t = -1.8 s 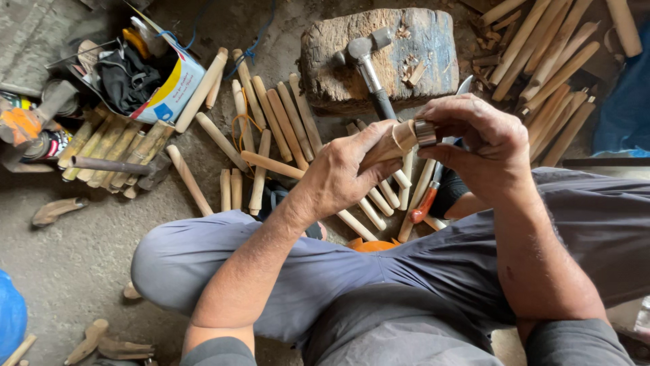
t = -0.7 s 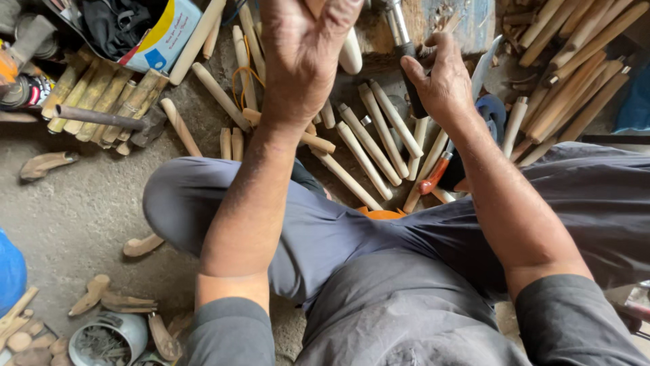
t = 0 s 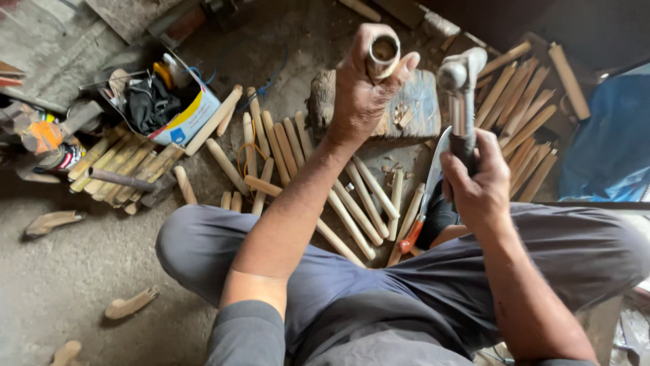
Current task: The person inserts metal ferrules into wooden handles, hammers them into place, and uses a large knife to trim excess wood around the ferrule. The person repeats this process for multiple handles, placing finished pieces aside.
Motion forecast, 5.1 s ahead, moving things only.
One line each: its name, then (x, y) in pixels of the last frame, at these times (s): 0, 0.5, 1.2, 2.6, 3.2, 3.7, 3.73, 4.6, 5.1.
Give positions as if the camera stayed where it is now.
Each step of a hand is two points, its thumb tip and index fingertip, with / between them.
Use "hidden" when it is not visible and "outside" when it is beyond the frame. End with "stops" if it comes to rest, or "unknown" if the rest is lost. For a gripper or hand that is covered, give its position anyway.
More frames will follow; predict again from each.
light wooden handle: (379, 73) (390, 78) (393, 85) (385, 81) (396, 71) (401, 65) (396, 68) (393, 71) (391, 74)
shiny metal ferrule: (384, 49) (400, 56) hidden (392, 64) (406, 54) (412, 51) (412, 51) (403, 51) (400, 57)
ball-peen hammer with black grip: (461, 114) (629, 36) (441, 82) (451, 79) (498, 53) (455, 71) (456, 65) (494, 116) (442, 78)
left hand: (415, 59)/(394, 49) (415, 64)/(401, 67) (421, 65)/(407, 70) (410, 63)/(397, 69) (418, 60)/(406, 67) (422, 57)/(410, 68) (422, 55)/(410, 64) (430, 69)/(411, 61) (420, 67)/(410, 70)
right hand: (444, 155)/(454, 136) (532, 102)/(561, 66) (448, 130)/(466, 110) (460, 130)/(480, 116) (475, 107)/(471, 103) (452, 114)/(471, 100) (458, 115)/(476, 103) (469, 164)/(483, 160) (446, 118)/(470, 104)

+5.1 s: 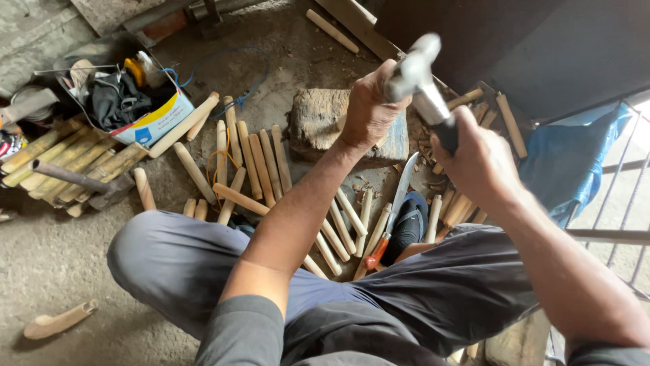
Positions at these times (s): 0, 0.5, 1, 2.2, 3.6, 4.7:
light wooden handle: (387, 92) (384, 95) (372, 136) (369, 178) (376, 119) (343, 165)
shiny metal ferrule: (397, 78) (393, 84) (378, 75) (396, 118) (384, 108) (343, 94)
ball-peen hammer with black grip: (431, 102) (456, 77) (490, 121) (456, 148) (454, 99) (365, 119)
left hand: (412, 90)/(404, 92) (407, 84)/(396, 91) (392, 103)/(383, 87) (397, 154)/(382, 109) (399, 99)/(390, 102) (354, 125)/(346, 112)
right hand: (432, 137)/(454, 126) (448, 121)/(469, 110) (457, 155)/(472, 144) (425, 181)/(431, 173) (449, 134)/(470, 120) (361, 146)/(371, 134)

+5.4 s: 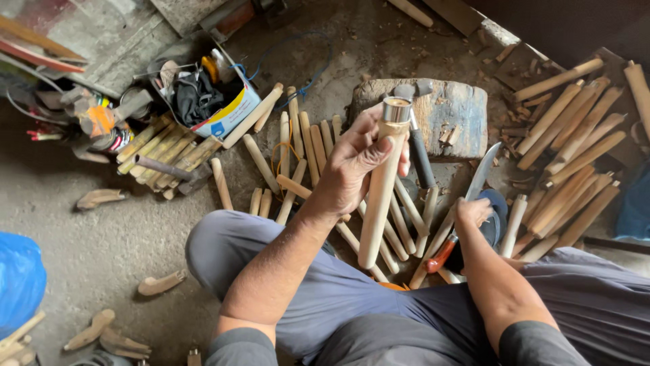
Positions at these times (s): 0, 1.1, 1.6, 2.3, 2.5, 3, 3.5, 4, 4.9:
light wooden handle: (381, 188) (366, 212) (371, 212) (387, 227) (382, 232) (415, 193) (417, 187) (368, 235) (377, 235)
shiny metal ferrule: (396, 110) (386, 125) (397, 126) (431, 166) (430, 179) (433, 185) (433, 179) (426, 180) (424, 184)
large knife with orange handle: (465, 206) (461, 209) (491, 204) (445, 188) (435, 205) (433, 214) (423, 210) (415, 208) (407, 208)
left hand: (386, 142)/(403, 114) (361, 138)/(397, 141) (391, 150)/(404, 141) (426, 198)/(434, 180) (434, 203)/(438, 186) (434, 212)/(432, 187) (438, 208)/(432, 184) (423, 205)/(414, 167) (423, 211)/(414, 193)
right hand: (463, 198)/(483, 200) (451, 202)/(476, 204) (484, 199)/(485, 197) (474, 219)/(466, 182) (465, 234)/(454, 190) (466, 238)/(459, 197) (457, 229)/(454, 196) (452, 230)/(448, 198) (446, 227)/(447, 200)

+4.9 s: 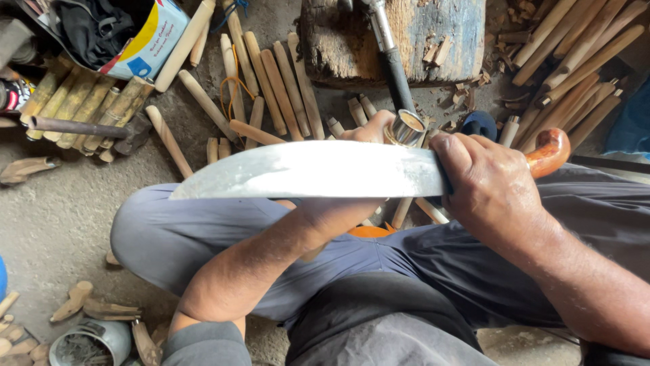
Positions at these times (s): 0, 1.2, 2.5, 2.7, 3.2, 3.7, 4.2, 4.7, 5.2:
light wooden handle: (350, 201) (332, 227) (343, 207) (357, 193) (366, 197) (351, 215) (360, 204) (348, 214) (342, 212)
shiny metal ferrule: (408, 126) (409, 134) (403, 123) (402, 115) (400, 115) (405, 132) (402, 127) (395, 130) (394, 132)
large knife with orange handle: (384, 171) (382, 185) (393, 168) (371, 154) (418, 97) (410, 173) (359, 144) (404, 174) (404, 171)
left hand: (408, 165)/(395, 139) (421, 164)/(420, 149) (413, 154)/(413, 144) (415, 155)/(404, 137) (418, 152)/(413, 147) (416, 158)/(422, 147) (420, 165)/(417, 152) (402, 156)/(409, 153) (410, 157)/(413, 156)
right hand: (439, 177)/(439, 144) (443, 190)/(434, 149) (447, 174)/(441, 138) (436, 165)/(430, 131) (457, 141)/(449, 126) (451, 186)/(447, 142) (428, 169)/(425, 145) (447, 192)/(441, 144) (445, 190)/(443, 143)

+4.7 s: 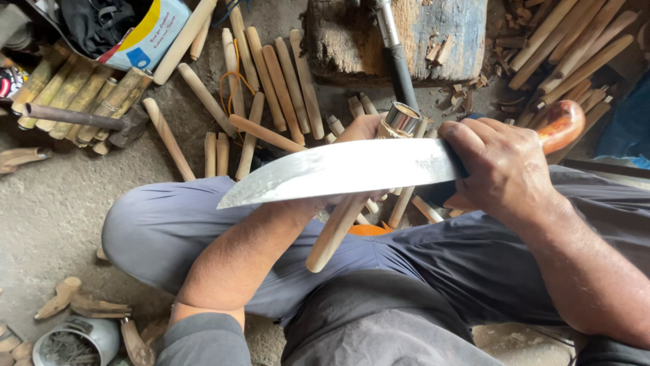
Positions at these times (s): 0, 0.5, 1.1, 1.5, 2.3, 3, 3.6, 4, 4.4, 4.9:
light wooden handle: (352, 201) (346, 200) (355, 203) (353, 199) (365, 196) (373, 194) (369, 195) (375, 192) (380, 194) (373, 184)
shiny metal ferrule: (402, 118) (400, 120) (409, 123) (406, 122) (409, 124) (402, 117) (403, 121) (404, 121) (416, 122) (412, 107)
large knife with orange handle: (408, 163) (408, 160) (385, 166) (404, 162) (387, 163) (502, 70) (404, 161) (485, 64) (438, 82) (410, 137)
left hand: (408, 143)/(415, 142) (415, 145)/(417, 145) (420, 147)/(418, 135) (412, 150)/(417, 145) (419, 163)/(417, 136) (423, 154)/(415, 147) (413, 153)/(414, 142) (427, 150)/(411, 130) (430, 155)/(415, 129) (413, 143)/(419, 121)
right hand: (449, 181)/(446, 133) (448, 180)/(448, 132) (437, 160)/(428, 130) (442, 176)/(442, 130) (441, 164)/(436, 136) (461, 144)/(459, 130) (443, 170)/(444, 135) (461, 108)/(457, 109) (463, 129)/(466, 125) (463, 153)/(452, 128)

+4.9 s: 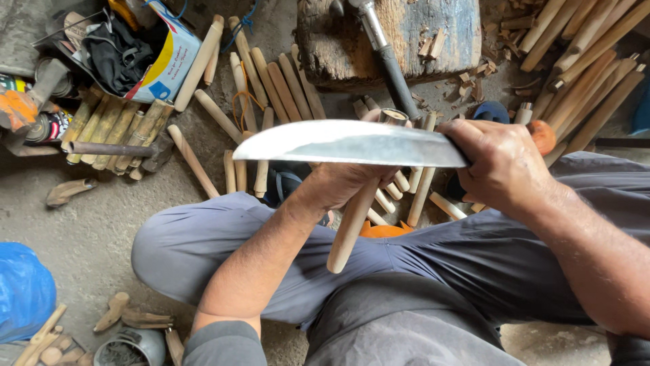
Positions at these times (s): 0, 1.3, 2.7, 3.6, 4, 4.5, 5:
light wooden handle: (362, 197) (351, 213) (349, 216) (353, 223) (359, 213) (354, 223) (351, 219)
shiny metal ferrule: (393, 118) (394, 139) (390, 136) (402, 146) (390, 135) (399, 145) (397, 142)
large knife with orange handle: (401, 145) (394, 178) (396, 180) (382, 188) (388, 180) (401, 185) (379, 184)
left hand: (395, 156)/(405, 130) (403, 162)/(409, 138) (400, 163)/(404, 154) (418, 171)/(420, 150) (404, 165)/(410, 153) (404, 177)/(413, 162) (405, 175)/(400, 147)
right hand: (458, 157)/(443, 133) (436, 183)/(439, 153) (445, 174)/(432, 143) (430, 182)/(428, 151) (447, 181)/(433, 149) (443, 183)/(436, 152) (431, 180)/(426, 158)

